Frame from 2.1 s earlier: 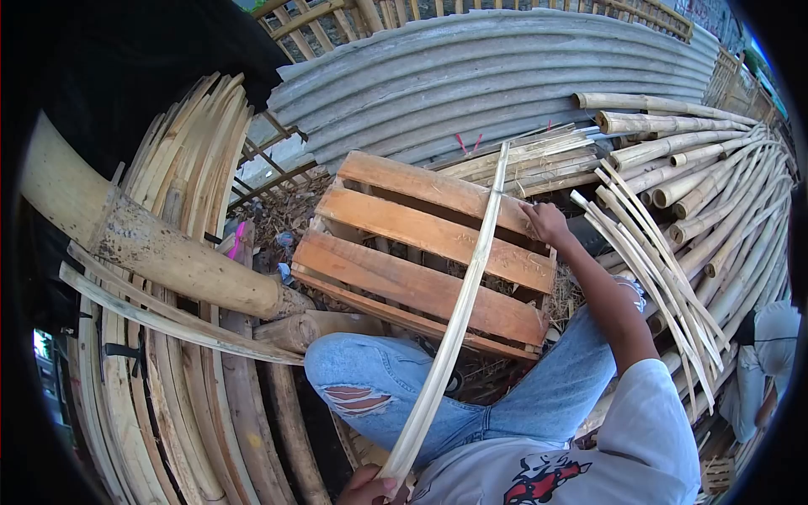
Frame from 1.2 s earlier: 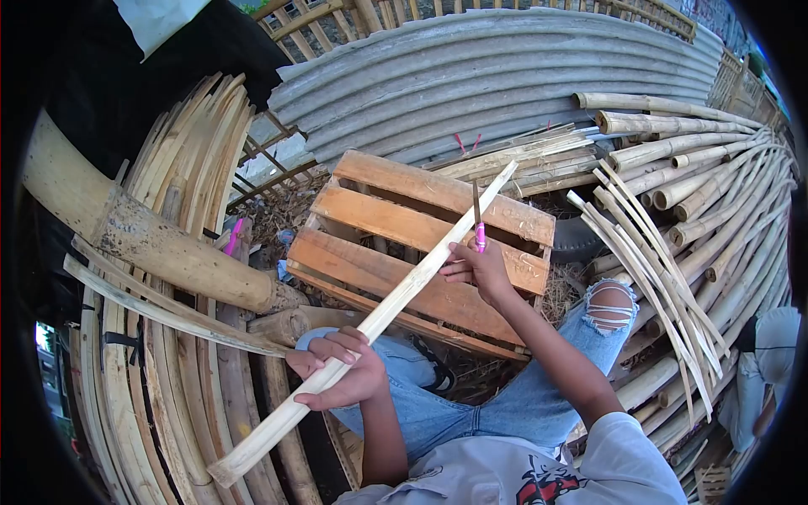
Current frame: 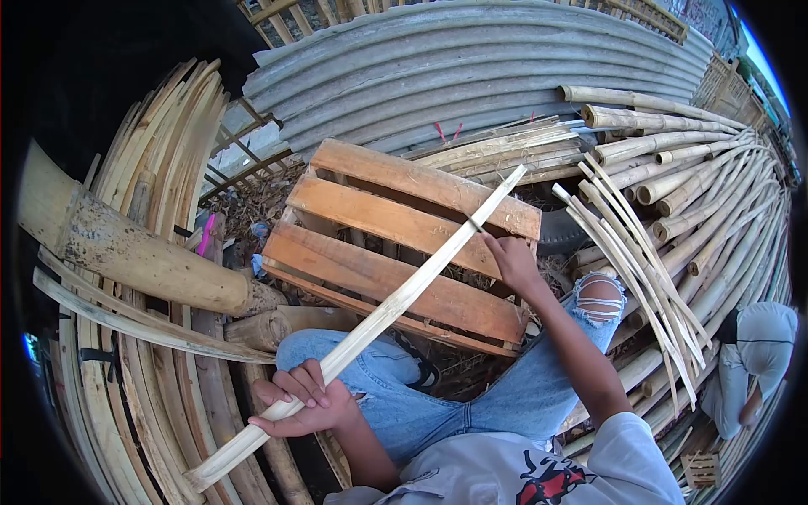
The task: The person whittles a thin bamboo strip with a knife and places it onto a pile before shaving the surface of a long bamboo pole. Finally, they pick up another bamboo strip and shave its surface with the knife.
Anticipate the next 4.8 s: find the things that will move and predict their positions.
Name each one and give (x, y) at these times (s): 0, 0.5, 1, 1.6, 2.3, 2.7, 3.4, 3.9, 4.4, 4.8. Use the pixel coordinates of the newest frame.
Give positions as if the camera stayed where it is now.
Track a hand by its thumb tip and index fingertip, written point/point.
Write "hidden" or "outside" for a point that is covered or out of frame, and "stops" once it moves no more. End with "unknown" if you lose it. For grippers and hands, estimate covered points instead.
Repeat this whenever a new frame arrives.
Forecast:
long pale bamboo strip: (381, 317) (387, 319) (391, 337) (393, 329) (294, 244) outside outside outside outside outside
knife with pink handle: (481, 231) (440, 286) (477, 272) (447, 300) (538, 202) (555, 137) (555, 113) (560, 119) (533, 119) (529, 159)
left hand: (246, 417)/(285, 400) (264, 395)/(298, 387) (257, 411)/(292, 405) (233, 420)/(266, 416) (90, 283)/(162, 300) unknown
right hand: (482, 242)/(495, 261) (449, 286)/(469, 302) (474, 287)/(488, 304) (467, 291)/(478, 309) (523, 234)/(536, 210) (531, 164)/(545, 155) (550, 123)/(541, 142) (563, 134)/(563, 127) (530, 162)/(538, 135) (520, 171)/(528, 150)

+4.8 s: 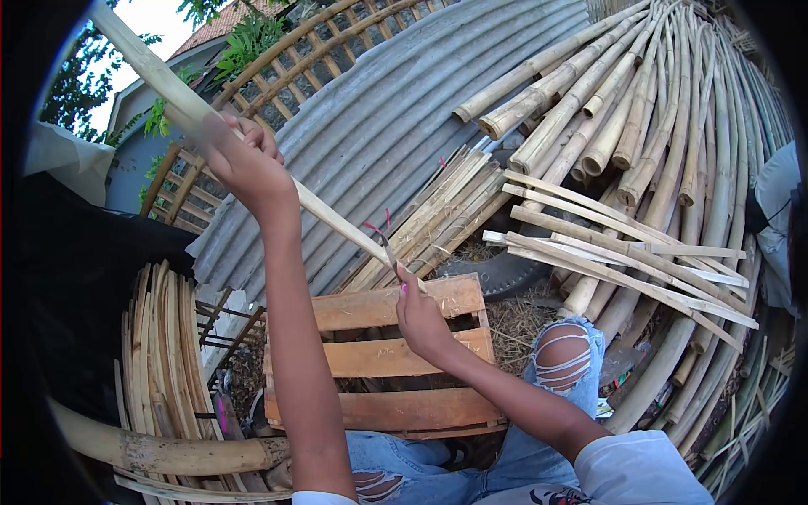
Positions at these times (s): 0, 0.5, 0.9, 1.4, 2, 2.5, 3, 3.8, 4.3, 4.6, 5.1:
long pale bamboo strip: (247, 154) (266, 129) (262, 138) (252, 143) (241, 166) (248, 177) (253, 171) (238, 142) (288, 143) (303, 121) (293, 82)
knife with pink handle: (398, 273) (388, 250) (415, 284) (405, 273) (408, 278) (400, 278) (404, 280) (424, 295) (411, 253) (413, 263) (417, 278)
left hand: (204, 114)/(238, 122) (232, 94)/(272, 108) (226, 102)/(266, 115) (218, 110)/(259, 120) (199, 132)/(239, 136) (193, 136)/(235, 136) (206, 127)/(245, 134) (210, 124)/(255, 130) (258, 86)/(296, 103) (282, 73)/(314, 96) (292, 72)/(324, 96)
right hand: (392, 294)/(395, 263) (394, 270)/(396, 249) (409, 294)/(411, 274) (405, 284)/(407, 265) (408, 286)/(409, 269) (401, 293)/(403, 268) (404, 291)/(406, 265) (424, 309)/(422, 286) (414, 273)/(414, 246) (420, 288)/(419, 268) (415, 286)/(417, 267)

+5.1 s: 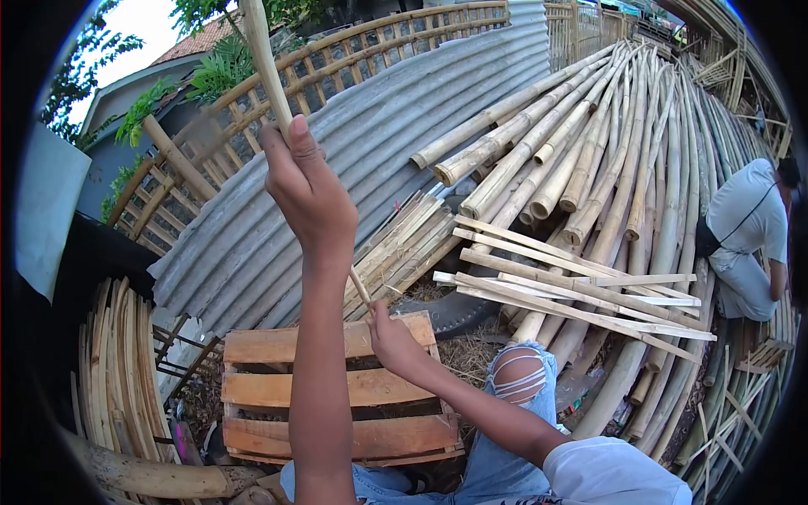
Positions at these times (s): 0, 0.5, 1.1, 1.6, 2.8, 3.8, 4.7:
long pale bamboo strip: (288, 126) (273, 129) (261, 129) (257, 123) (257, 181) (237, 167) (186, 166)
knife with pink handle: (372, 311) (370, 303) (368, 311) (370, 318) (377, 298) (378, 328) (363, 327)
left hand: (290, 119)/(310, 142) (283, 128)/(301, 150) (269, 131)/(290, 155) (266, 135)/(286, 150) (291, 234)/(315, 246) (290, 239)/(317, 248) (262, 255)/(294, 263)
right hand: (371, 318)/(373, 301) (371, 314)/(373, 298) (367, 318)/(371, 300) (369, 320)/(372, 299) (383, 309)/(381, 289) (377, 334)/(377, 313) (364, 338)/(364, 316)

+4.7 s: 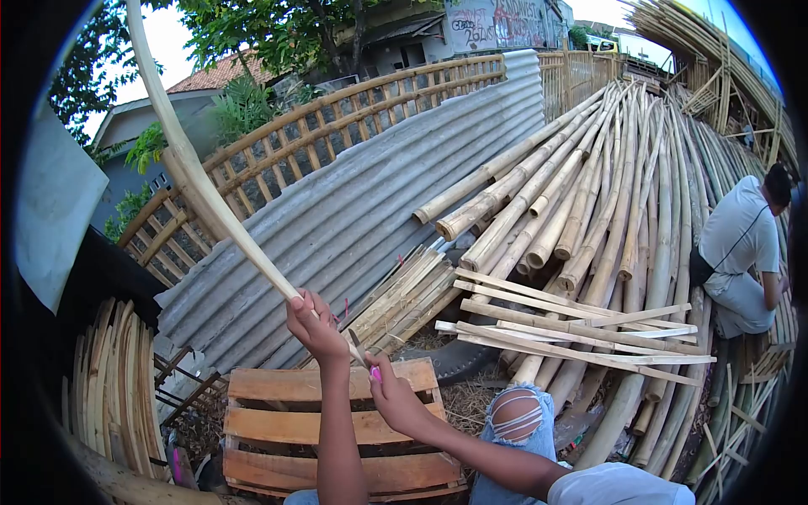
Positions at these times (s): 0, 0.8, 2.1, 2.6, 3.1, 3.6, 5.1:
long pale bamboo strip: (220, 208) (257, 199) (292, 205) (292, 193) (281, 190) (275, 195) (245, 250)
knife with pink handle: (371, 367) (379, 366) (388, 371) stops
left hand: (286, 296)/(313, 305) (305, 288)/(330, 300) (326, 283)/(345, 295) (331, 284)/(348, 294) (329, 287)/(347, 299) (323, 292)/(342, 301) (283, 304)/(314, 308)

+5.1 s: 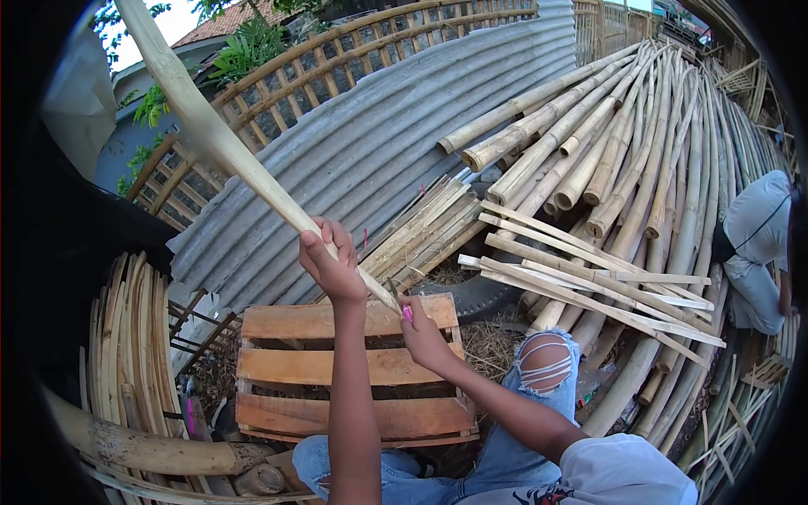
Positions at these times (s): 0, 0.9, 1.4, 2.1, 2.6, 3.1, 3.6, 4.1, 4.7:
long pale bamboo strip: (252, 173) (305, 184) (283, 157) (299, 96) (294, 97) (292, 149) (283, 165) (269, 177) (324, 161)
knife with pink handle: (404, 308) (415, 326) (409, 300) (420, 297) (416, 301) (410, 298) (410, 298) (426, 289) (414, 302)
left hand: (295, 232)/(331, 236) (323, 224)/(352, 231) (326, 222)/(356, 231) (361, 197)/(378, 218) (356, 204)/(372, 219) (336, 211)/(358, 225) (317, 215)/(343, 225) (293, 216)/(328, 224) (361, 190)/(364, 204)
right hand: (404, 322)/(403, 299) (412, 334)/(417, 322) (408, 309)/(406, 292) (418, 302)/(415, 277) (413, 306)/(411, 280) (410, 306)/(407, 283) (415, 312)/(414, 294) (432, 300)/(429, 274) (419, 314)/(417, 285)

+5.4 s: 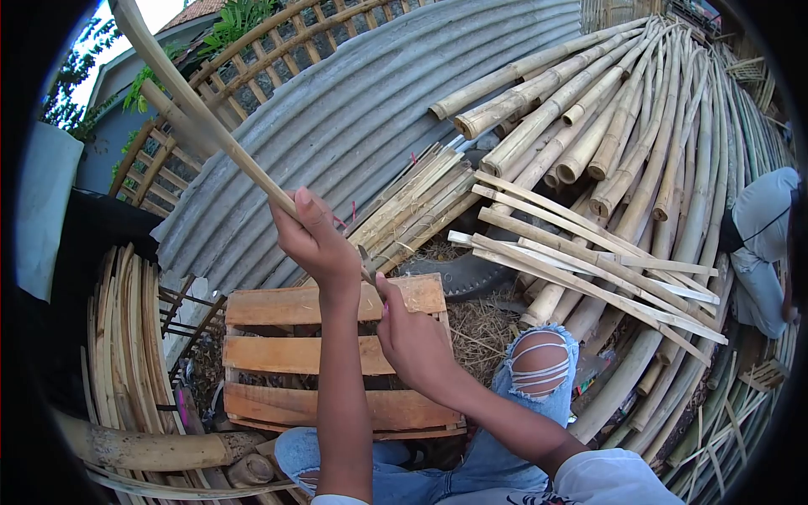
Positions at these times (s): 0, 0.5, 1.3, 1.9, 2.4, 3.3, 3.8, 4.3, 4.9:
long pale bamboo strip: (245, 160) (268, 164) (227, 177) (225, 179) (225, 182) (227, 174) (216, 199) (229, 169) (246, 150)
knife with pink handle: (377, 284) (378, 273) (384, 286) (385, 289) (387, 293) (384, 298) (383, 298) (381, 285) (393, 299)
left hand: (294, 191)/(315, 205) (306, 193)/(323, 211) (282, 211)/(306, 232) (271, 224)/(307, 225) (251, 219)/(293, 219) (258, 218)/(298, 219) (238, 225)/(279, 226) (268, 218)/(307, 220) (297, 202)/(325, 215)
right hand: (385, 319)/(386, 276) (385, 315)/(386, 275) (387, 310)/(385, 276) (387, 303)/(387, 279) (385, 301)/(384, 279) (388, 310)/(388, 285) stops

